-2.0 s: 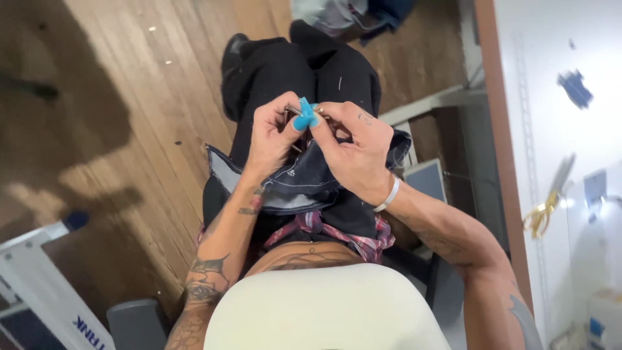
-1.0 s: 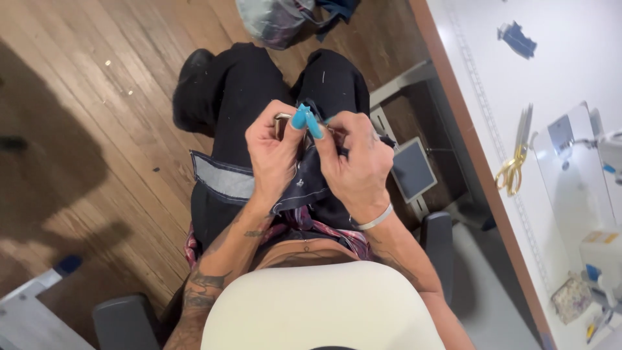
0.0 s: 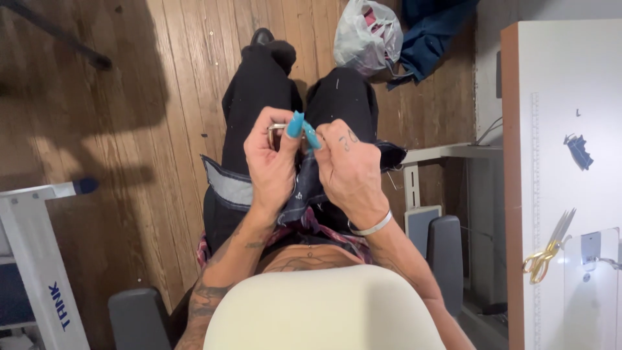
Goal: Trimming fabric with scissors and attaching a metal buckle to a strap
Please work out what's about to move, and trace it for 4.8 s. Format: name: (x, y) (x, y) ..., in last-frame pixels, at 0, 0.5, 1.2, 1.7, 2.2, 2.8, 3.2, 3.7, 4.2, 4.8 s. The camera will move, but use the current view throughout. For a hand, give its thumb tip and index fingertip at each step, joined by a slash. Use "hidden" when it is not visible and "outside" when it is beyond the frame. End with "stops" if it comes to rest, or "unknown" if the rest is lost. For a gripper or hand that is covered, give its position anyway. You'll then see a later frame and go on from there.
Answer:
dark denim strap with white stitching: (306, 183) (341, 139) (335, 129) (341, 138) (344, 140) (363, 130) (359, 130) (368, 131) (346, 137) (339, 130)
silver two-prong metal buckle: (285, 136) (289, 100) hidden hidden (320, 131) (325, 123) (317, 122) (315, 121) (310, 122) (308, 112)
left hand: (300, 118)/(304, 125) (303, 85)/(305, 98) (333, 111)/(329, 115) (342, 116)/(337, 120) (338, 114)/(341, 125) (337, 104)/(340, 117) (331, 104)/(333, 119) (326, 103)/(329, 118) (322, 109)/(326, 122) (323, 96)/(326, 107)
right hand: (315, 139)/(316, 136) (346, 164)/(364, 158) (333, 92)/(349, 90) (336, 102)/(354, 88) (343, 110)/(345, 100) (346, 126)/(368, 116) (376, 142)/(361, 166) (371, 153)/(352, 157) (376, 147)/(367, 118) (339, 122)/(356, 106)

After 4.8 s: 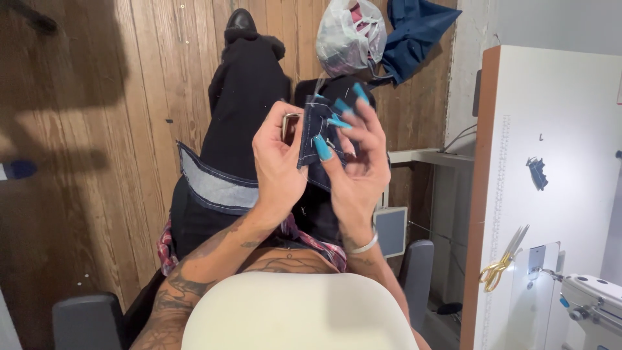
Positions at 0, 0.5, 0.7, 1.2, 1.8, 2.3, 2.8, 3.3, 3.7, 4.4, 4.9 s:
dark denim strap with white stitching: (323, 151) (338, 167) (338, 167) (334, 163) (331, 163) (335, 163) (332, 161) (334, 162) (350, 170) (375, 172) (378, 182)
silver two-prong metal buckle: (291, 127) (300, 117) (305, 116) (308, 120) (321, 130) (310, 110) (302, 121) (344, 130) (352, 126) (369, 142) (382, 137)
left hand: (309, 113)/(311, 123) (327, 108)/(322, 119) (330, 104)/(334, 119) (328, 105)/(330, 114) (305, 94)/(323, 110) (322, 111)/(298, 85) (311, 109)/(306, 127) (317, 110)/(306, 128) (353, 123)/(340, 127) (366, 132)/(359, 108) (388, 151)/(372, 116)
right hand: (324, 143)/(343, 128) (340, 137)/(355, 116) (345, 136)/(360, 115) (351, 134)/(354, 136) (338, 124)/(350, 142) (342, 123)/(353, 147) (354, 120)/(361, 141) (372, 121)/(369, 142) (372, 132)/(398, 106) (388, 132)/(423, 107) (406, 157)/(417, 138)

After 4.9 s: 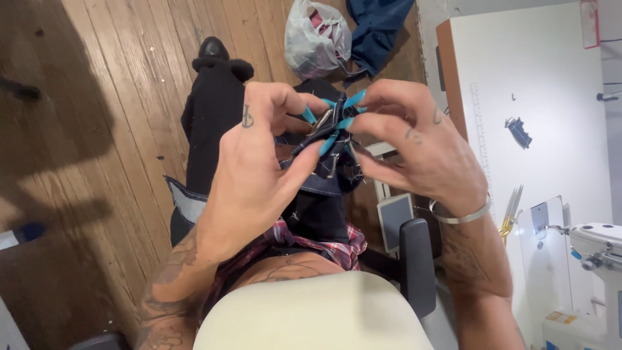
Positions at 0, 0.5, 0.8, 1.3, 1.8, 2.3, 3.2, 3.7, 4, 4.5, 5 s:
dark denim strap with white stitching: (328, 173) (346, 171) (355, 178) (352, 160) (385, 176) (420, 194) (386, 181) (414, 196) (417, 200) (398, 196) (391, 179)
silver two-prong metal buckle: (323, 131) (347, 159) (354, 158) (401, 171) (402, 121) (416, 140) (392, 130) (401, 165) (404, 164) (396, 158) (414, 121)
left hand: (327, 143)/(301, 115) (357, 201)/(342, 125) (354, 203)/(325, 121) (390, 222)/(386, 178) (374, 156)/(361, 98) (405, 162)/(397, 139) (351, 148)/(338, 116) (369, 174)/(378, 177) (366, 185)/(378, 180) (355, 176)/(372, 169) (363, 175)/(349, 90)
right hand: (356, 145)/(358, 126) (376, 166)/(393, 138) (392, 161)/(386, 163) (395, 169)/(414, 178) (428, 150)/(446, 133) (438, 149)/(455, 137) (417, 197)/(432, 110) (424, 203)/(420, 121) (429, 218)/(403, 137) (427, 218)/(420, 92) (453, 187)/(497, 126)

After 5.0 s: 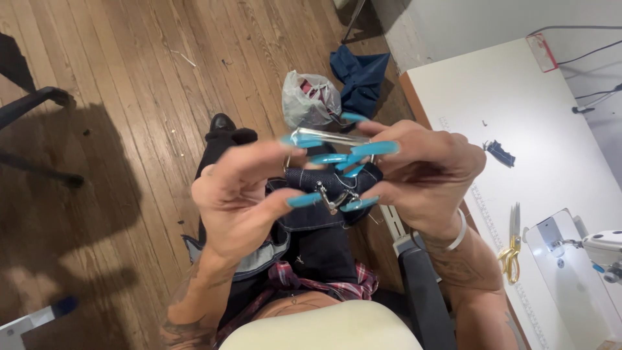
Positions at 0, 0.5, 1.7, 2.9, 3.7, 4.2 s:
dark denim strap with white stitching: (321, 199) (321, 212) (325, 200) (361, 199) (384, 201) (371, 200)
silver two-prong metal buckle: (328, 156) (311, 156) (314, 138) (381, 136) (414, 106) (404, 114)
left hand: (303, 200)/(281, 141) (309, 189)/(290, 172) (302, 159)/(285, 154) (343, 178)/(340, 121) (408, 110)/(370, 115) (417, 107)/(364, 107)
right hand: (367, 199)/(384, 150) (344, 195)/(358, 170) (334, 182)/(344, 167) (422, 166)/(413, 147) (408, 166)/(420, 146) (414, 153)/(410, 141)

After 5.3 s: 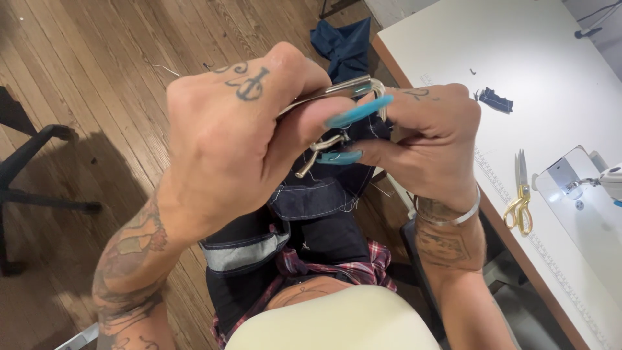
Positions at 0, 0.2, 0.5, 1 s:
silver two-prong metal buckle: (335, 107) (349, 102) (347, 110) (362, 135)
left hand: (338, 104)/(318, 97) (309, 179)/(325, 104) (329, 178)/(326, 136) (338, 157)/(308, 145)
right hand: (345, 150)/(351, 111) (354, 142)/(359, 117) (359, 158)/(351, 132) (371, 178)/(368, 153)

